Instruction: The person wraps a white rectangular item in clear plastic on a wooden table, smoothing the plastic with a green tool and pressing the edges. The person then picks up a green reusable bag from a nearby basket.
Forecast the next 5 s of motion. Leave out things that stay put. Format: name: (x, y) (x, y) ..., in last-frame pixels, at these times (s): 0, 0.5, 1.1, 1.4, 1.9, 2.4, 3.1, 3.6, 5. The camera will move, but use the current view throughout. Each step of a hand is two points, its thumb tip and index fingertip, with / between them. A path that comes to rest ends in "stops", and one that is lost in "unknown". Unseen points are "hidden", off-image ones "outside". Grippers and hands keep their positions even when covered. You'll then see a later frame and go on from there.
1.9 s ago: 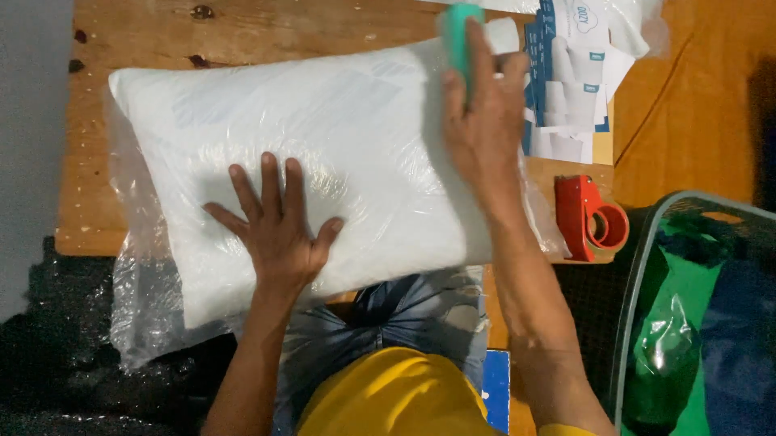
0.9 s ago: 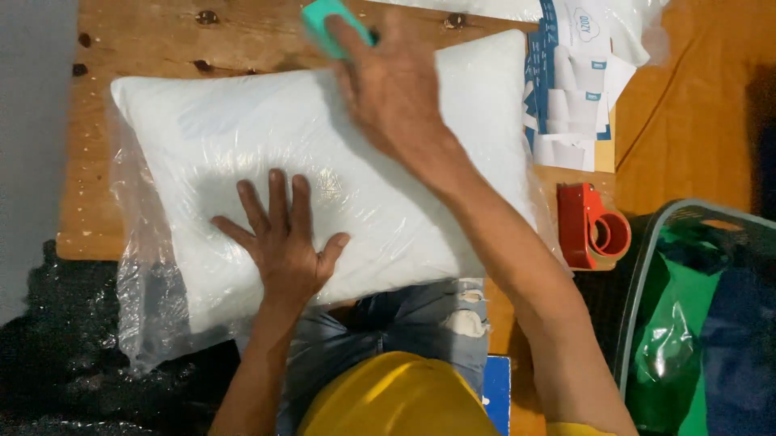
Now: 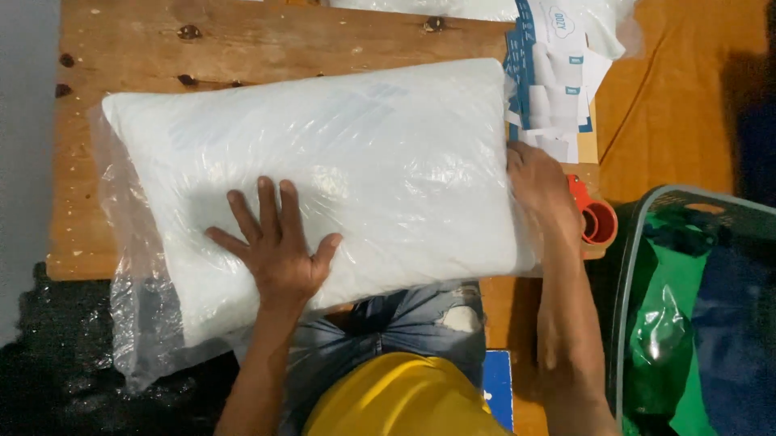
white pillow in clear plastic: (330, 191) (331, 196) (337, 189) (335, 193) (333, 196) (326, 190) (338, 176) (333, 179) (330, 177)
teal green smoothing tool: (449, 119) (510, 211) (339, 53) (322, 63) (296, 78) (95, 145) (217, 31) (67, 59) (397, 150)
left hand: (341, 233)/(283, 186) (353, 231)/(290, 191) (345, 83)/(328, 39) (283, 70)/(266, 51) (303, 87)/(268, 57) (95, 150)/(89, 150) (216, 45)/(189, 14) (81, 63)/(53, 61) (401, 171)/(379, 129)
right hand: (515, 152)/(502, 162) (501, 236)/(543, 191) (363, 253)/(375, 162) (364, 239)/(381, 160) (358, 235)/(379, 158) (358, 241)/(379, 156) (421, 232)/(491, 171) stops

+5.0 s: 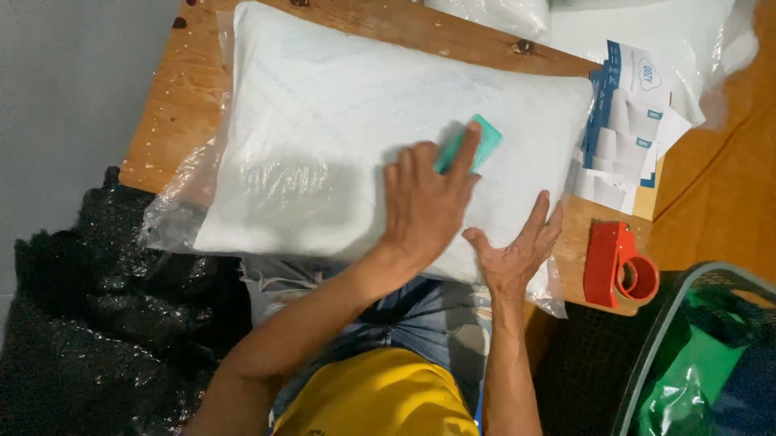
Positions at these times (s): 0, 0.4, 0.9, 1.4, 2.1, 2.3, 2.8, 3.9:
teal green smoothing tool: (469, 147) (253, 78) (261, 90) (313, 134) (357, 163) (435, 208) (224, 141) (202, 170)
left hand: (465, 169)/(461, 121) (267, 93)/(236, 62) (287, 110)/(248, 72) (329, 154)/(297, 113) (360, 186)/(330, 141) (437, 229)/(432, 194) (226, 148)/(211, 133) (211, 177)/(188, 155)

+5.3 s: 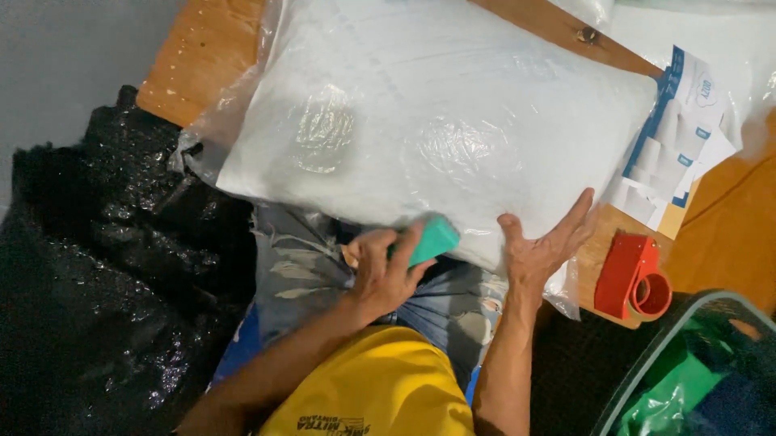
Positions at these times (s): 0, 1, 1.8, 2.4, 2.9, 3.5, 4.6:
white pillow in clear plastic: (436, 121) (427, 122) (439, 113) (409, 115) (411, 104) (424, 89) (424, 106)
teal green smoothing tool: (427, 241) (410, 251) (210, 116) (297, 138) (268, 10) outside (650, 55)
left hand: (426, 259)/(407, 225) (412, 262)/(395, 232) (216, 140)/(198, 107) (309, 156)/(269, 109) (319, 161)/(263, 101) (322, 154)/(277, 109) (327, 152)/(267, 99)
right hand: (495, 218)/(592, 190) (494, 216)/(590, 190) (498, 216)/(584, 196) (294, 162)/(281, 79) (278, 53)/outside outside (634, 82)/(647, 62)

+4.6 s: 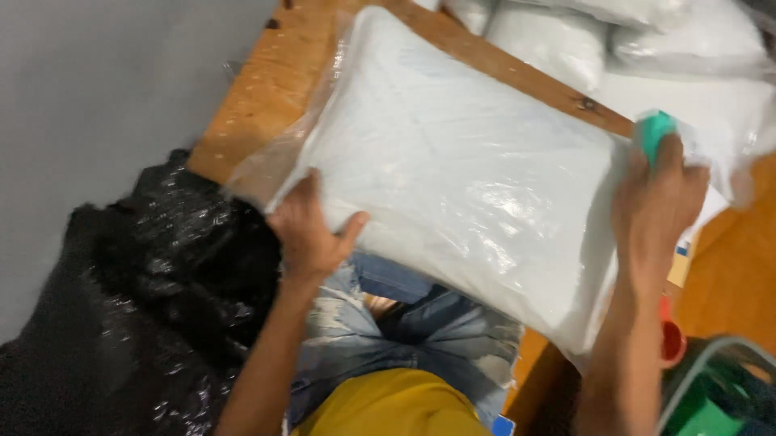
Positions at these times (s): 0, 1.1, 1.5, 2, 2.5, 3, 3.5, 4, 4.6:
white pillow in clear plastic: (461, 182) (511, 168) (501, 161) (497, 178) (503, 185) (491, 187) (492, 181) (488, 162) (484, 157)
teal green smoothing tool: (655, 138) (672, 210) (661, 213) stops
left hand: (364, 215)/(313, 169) (508, 277)/(460, 262) (462, 277)/(455, 277) (412, 266)/(397, 269) (409, 279)/(396, 275) (383, 274)/(379, 286) (392, 257)/(372, 261) (349, 224)/(328, 220) (378, 188)/(332, 154)
right hand: (643, 160)/(652, 142) (658, 215)/(689, 218) (622, 248)/(655, 246) (468, 331)/(456, 309) (481, 330)/(481, 307) (449, 329)/(472, 306) (452, 329)/(483, 298) (438, 335)/(450, 312) (648, 187)/(655, 175)

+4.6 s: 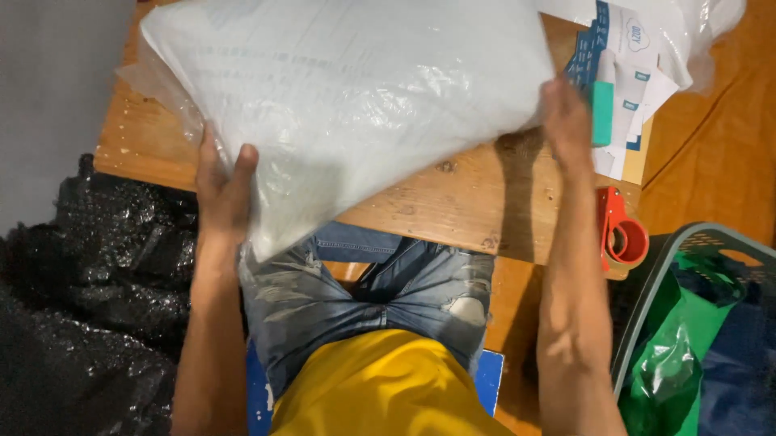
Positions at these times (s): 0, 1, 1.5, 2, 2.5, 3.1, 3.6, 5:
white pillow in clear plastic: (352, 85) (380, 125) (376, 121) (369, 116) (362, 113) (380, 123) stops
green reusable bag: (673, 351) (673, 351) (673, 351) (673, 351) (673, 351) (715, 387) (701, 377) outside
left hand: (249, 144)/(205, 121) (249, 118)/(207, 90) (410, 149)/(386, 66) (410, 155)/(392, 74) (473, 175)/(459, 93) (598, 311)/(625, 251) (610, 325)/(622, 288) outside
right hand: (554, 84)/(567, 71) (550, 171)/(552, 168) (503, 137)/(546, 103) (502, 146)/(548, 112) (544, 224)/(570, 205) (697, 362)/(728, 374) outside (508, 395)/(495, 379)

